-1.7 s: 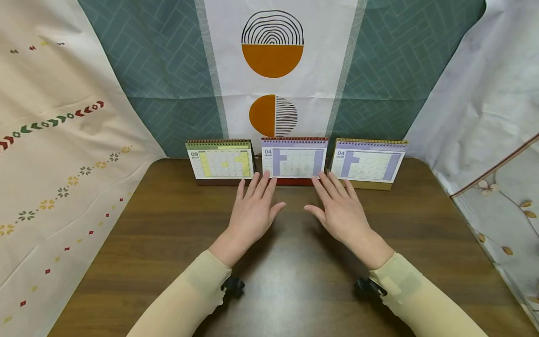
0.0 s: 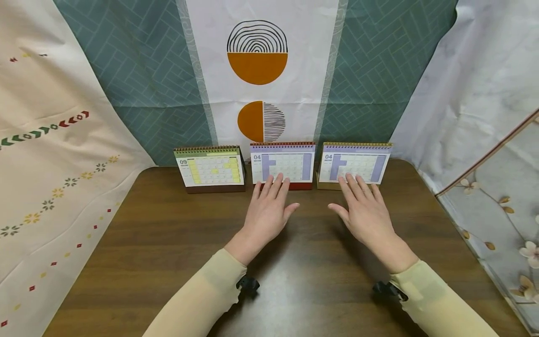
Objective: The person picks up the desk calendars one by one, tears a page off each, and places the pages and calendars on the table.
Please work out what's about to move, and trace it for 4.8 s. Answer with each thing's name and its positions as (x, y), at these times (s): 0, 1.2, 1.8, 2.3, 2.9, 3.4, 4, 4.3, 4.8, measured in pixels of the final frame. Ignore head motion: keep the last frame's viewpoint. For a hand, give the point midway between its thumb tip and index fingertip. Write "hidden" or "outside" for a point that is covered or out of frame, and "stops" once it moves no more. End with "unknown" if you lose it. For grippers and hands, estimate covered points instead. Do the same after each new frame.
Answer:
desk calendar with tan base: (353, 166) (353, 166) (353, 166) (353, 166) (353, 166) (353, 166) (354, 167) (358, 170) (364, 177)
purple April calendar page: (354, 165) (354, 165) (354, 165) (354, 165) (354, 165) (354, 165) (354, 166) (358, 169) (364, 176)
left hand: (291, 191) (312, 186) (320, 183) (325, 180) (327, 175) (327, 173) (325, 175) (326, 177) (329, 183)
right hand: (333, 192) (360, 190) (369, 184) (374, 180) (380, 176) (379, 173) (379, 173) (377, 178) (387, 185)

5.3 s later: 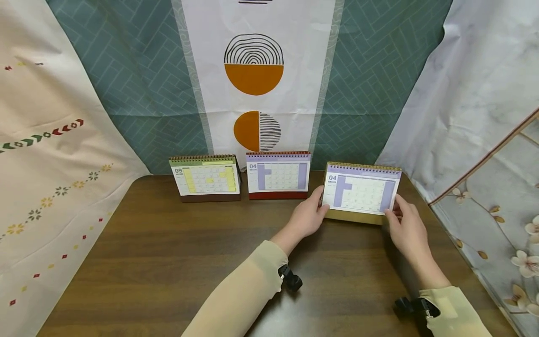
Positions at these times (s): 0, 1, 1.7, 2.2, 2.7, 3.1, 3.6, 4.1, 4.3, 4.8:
desk calendar with tan base: (360, 193) (337, 209) (296, 207) (284, 205) (282, 203) (281, 200) stops
purple April calendar page: (360, 190) (337, 204) (296, 202) (284, 199) (282, 197) (280, 194) (281, 192) stops
left hand: (323, 195) (300, 207) (261, 208) (250, 207) stops
right hand: (390, 202) (367, 218) (327, 213) (314, 212) (312, 206) (311, 203) stops

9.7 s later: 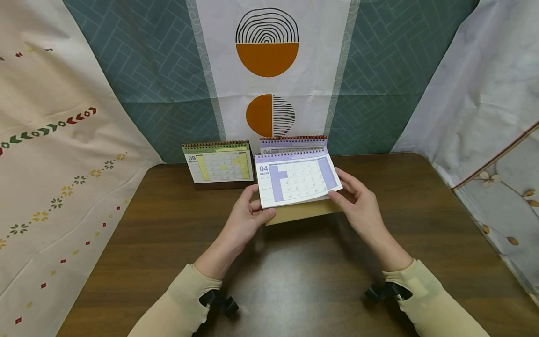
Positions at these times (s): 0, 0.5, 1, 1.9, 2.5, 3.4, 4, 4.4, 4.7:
right hand: (330, 181) (325, 191) (325, 192) (325, 191) (316, 192) (281, 201) (274, 201) stops

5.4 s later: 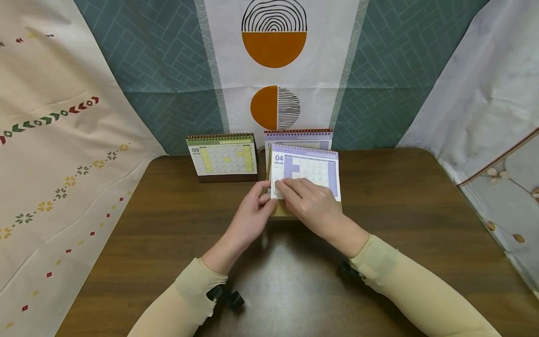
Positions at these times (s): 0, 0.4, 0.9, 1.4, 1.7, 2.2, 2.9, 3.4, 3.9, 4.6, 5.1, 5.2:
desk calendar with tan base: (305, 181) (305, 181) (306, 181) (306, 183) (306, 183) (306, 186) (304, 188) (306, 191) (309, 192) (311, 191) (308, 192) (313, 193)
purple April calendar page: (305, 174) (305, 168) (307, 161) (309, 157) (308, 156) (313, 154) (330, 150) (363, 143) (393, 138) (391, 139) (417, 144) (416, 150)
left hand: (275, 193) (275, 193) (275, 193) (275, 195) (277, 200) (274, 205) (272, 204) (271, 206) (272, 208) stops
right hand: (278, 190) (295, 180) (309, 164) (317, 156) (316, 155) (324, 149) (344, 131) (383, 117) (415, 114) (411, 120) (444, 130) (444, 132)

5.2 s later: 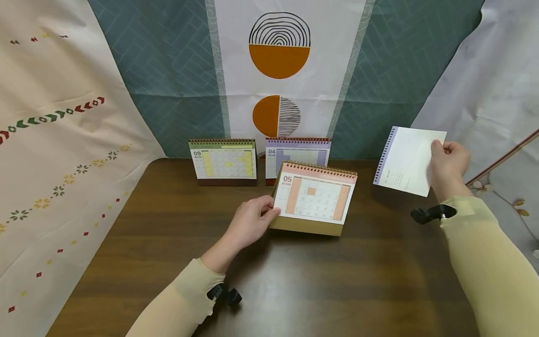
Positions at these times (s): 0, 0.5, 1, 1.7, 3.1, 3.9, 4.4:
desk calendar with tan base: (312, 198) (311, 199) (311, 199) (311, 198) (312, 200) (323, 206) (335, 206)
purple April calendar page: (409, 161) (422, 174) (424, 174) (411, 201) (429, 225) (436, 230) (436, 230)
left hand: (275, 212) (275, 213) (275, 213) (274, 212) (275, 214) (285, 219) (295, 217)
right hand: (435, 145) (439, 149) (429, 161) (412, 200) (403, 237) (365, 217) (367, 216)

